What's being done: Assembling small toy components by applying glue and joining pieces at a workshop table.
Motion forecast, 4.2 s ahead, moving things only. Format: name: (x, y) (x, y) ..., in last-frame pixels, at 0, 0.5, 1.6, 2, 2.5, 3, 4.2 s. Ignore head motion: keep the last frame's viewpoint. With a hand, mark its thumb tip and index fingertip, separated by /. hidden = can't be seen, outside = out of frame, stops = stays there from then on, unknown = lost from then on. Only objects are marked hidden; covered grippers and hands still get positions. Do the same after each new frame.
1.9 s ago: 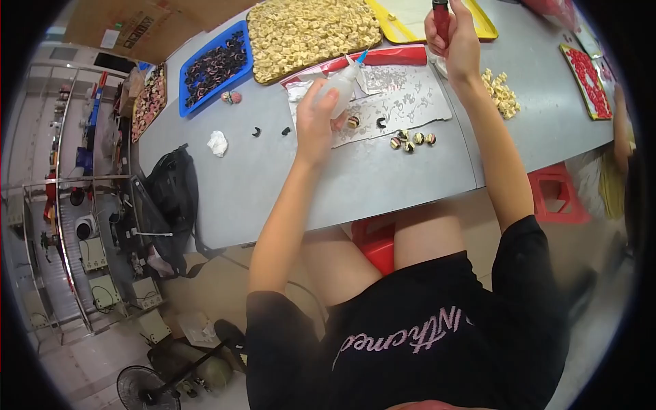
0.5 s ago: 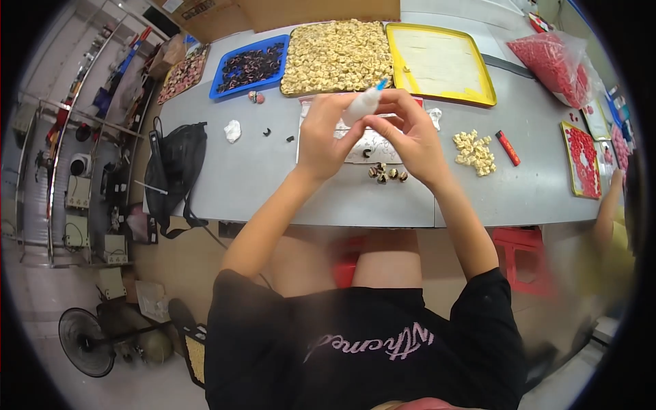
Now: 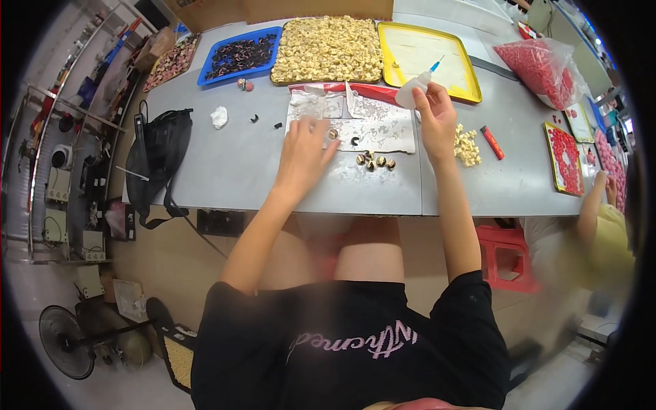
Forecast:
white glue bottle with blue nozzle: (414, 90) (426, 91) (430, 90) (431, 87) (462, 94) (461, 94) (454, 96)
left hand: (334, 144)/(327, 123) (342, 145)/(341, 133) (399, 154)/(390, 149) (400, 163)/(386, 157) (422, 58)/(405, 56) (408, 54)/(407, 52) (354, 156)/(356, 149)
right hand: (415, 90)/(420, 82) (428, 88)/(436, 84) (431, 87)/(439, 85) (430, 89)/(437, 86) (465, 93)/(468, 95) (464, 93)/(467, 95) (457, 93)/(462, 94)

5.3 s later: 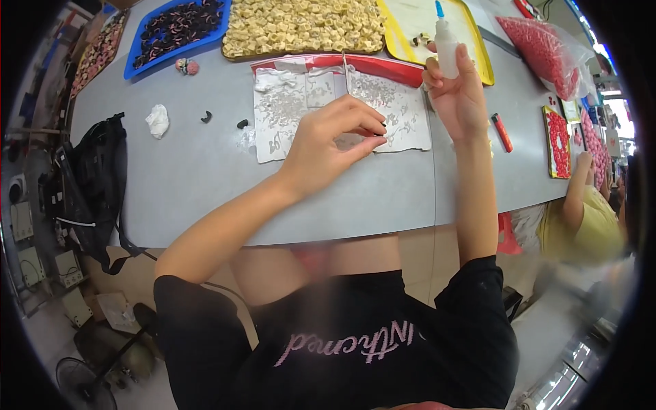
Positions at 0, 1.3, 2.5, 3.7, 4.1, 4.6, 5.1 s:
white glue bottle with blue nozzle: (446, 47) (414, 77) (415, 77) (414, 76) (418, 77) (415, 79) (479, 57)
black C-shaped toy piece: (383, 125) (368, 119) (367, 120) (371, 124) (371, 125) (369, 123) (352, 100)
left hand: (377, 143)/(381, 135) (367, 132)/(357, 104) (368, 134)/(354, 108) (371, 137)/(351, 117) (371, 139)/(352, 118) (370, 137)/(349, 115) (361, 113)/(333, 93)
right hand: (463, 47)/(435, 37) (439, 58)/(408, 61) (438, 56)/(405, 60) (480, 83)/(436, 87) (483, 84)/(438, 97) (476, 82)/(436, 89) (498, 53)/(474, 36)

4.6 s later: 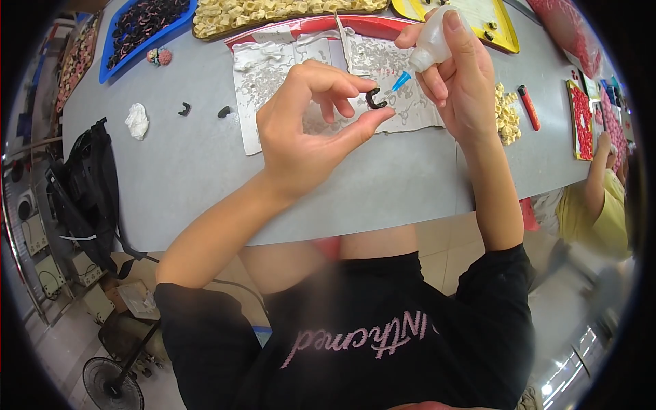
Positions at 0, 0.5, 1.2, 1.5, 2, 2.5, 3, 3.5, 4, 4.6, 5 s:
white glue bottle with blue nozzle: (434, 41) (521, 18) (418, 98) (418, 98) (418, 98) (418, 98) hidden hidden hidden hidden hidden
black C-shaped toy piece: (374, 98) (350, 70) (362, 85) (373, 89) (367, 86) (327, 45) (322, 45) (326, 48) (326, 50) (370, 143) (376, 187)
cream toy head piece: hidden hidden hidden hidden hidden (349, 15) (333, 44) (339, 47) (336, 49) (380, 142) (383, 189)
left hand: (377, 115)/(346, 91) (363, 86)/(323, 64) (369, 101)/(337, 81) (378, 101)/(354, 81) (372, 99)/(343, 82) (341, 61)/(300, 43) (331, 60)/(294, 43) (333, 62)/(300, 46) (333, 65)/(297, 54) (378, 147)/(343, 149) (382, 180)/(348, 210)
right hand: (509, 50)/(459, 55) (537, 17)/outside (448, 92)/(454, 84) (479, 88)/(491, 86) (472, 49)/(472, 41) (370, 18)/(362, 10) (347, 42)/(340, 29) (352, 40)/(340, 23) (353, 45)/(351, 26) (393, 160)/(390, 58) (395, 212)/(388, 102)

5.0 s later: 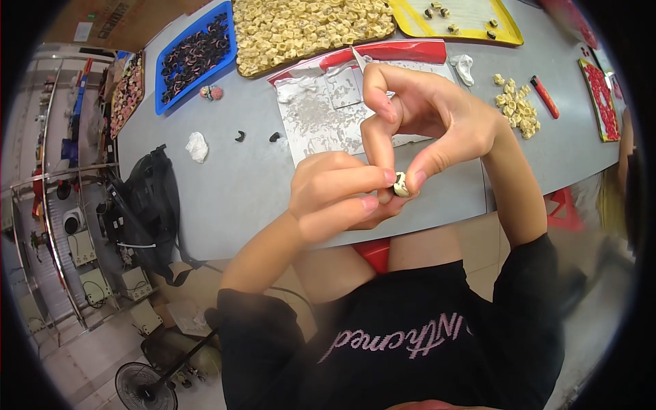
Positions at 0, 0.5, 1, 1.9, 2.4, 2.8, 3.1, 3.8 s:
black C-shaped toy piece: (396, 183) (398, 195) (383, 162) (358, 87) (357, 90) stops
cream toy head piece: (402, 184) (405, 196) (391, 160) (364, 86) (359, 93) stops
left hand: (407, 182)/(372, 200) (401, 208)/(384, 205) (399, 166)/(358, 158) (346, 90)/(346, 86) (343, 97)/(359, 72) (340, 100)/(358, 75) stops
right hand: (412, 201)/(394, 115) (413, 211)/(393, 127) (400, 171)/(381, 98) (370, 121)/(359, 100) (356, 109)/(350, 94) (356, 108)/(350, 95) (356, 110)/(348, 97) (355, 115)/(347, 96)

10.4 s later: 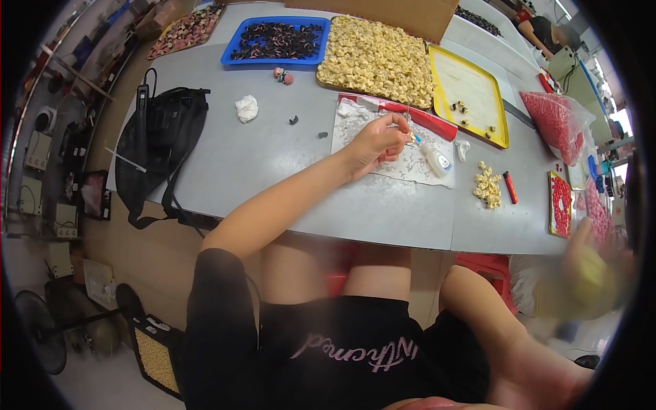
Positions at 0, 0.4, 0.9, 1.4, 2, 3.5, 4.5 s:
black C-shaped toy piece: hidden hidden (402, 128) (398, 131) (395, 137) (421, 109) hidden
cream toy head piece: (408, 132) (406, 130) (404, 128) (400, 132) (397, 139) (422, 111) hidden

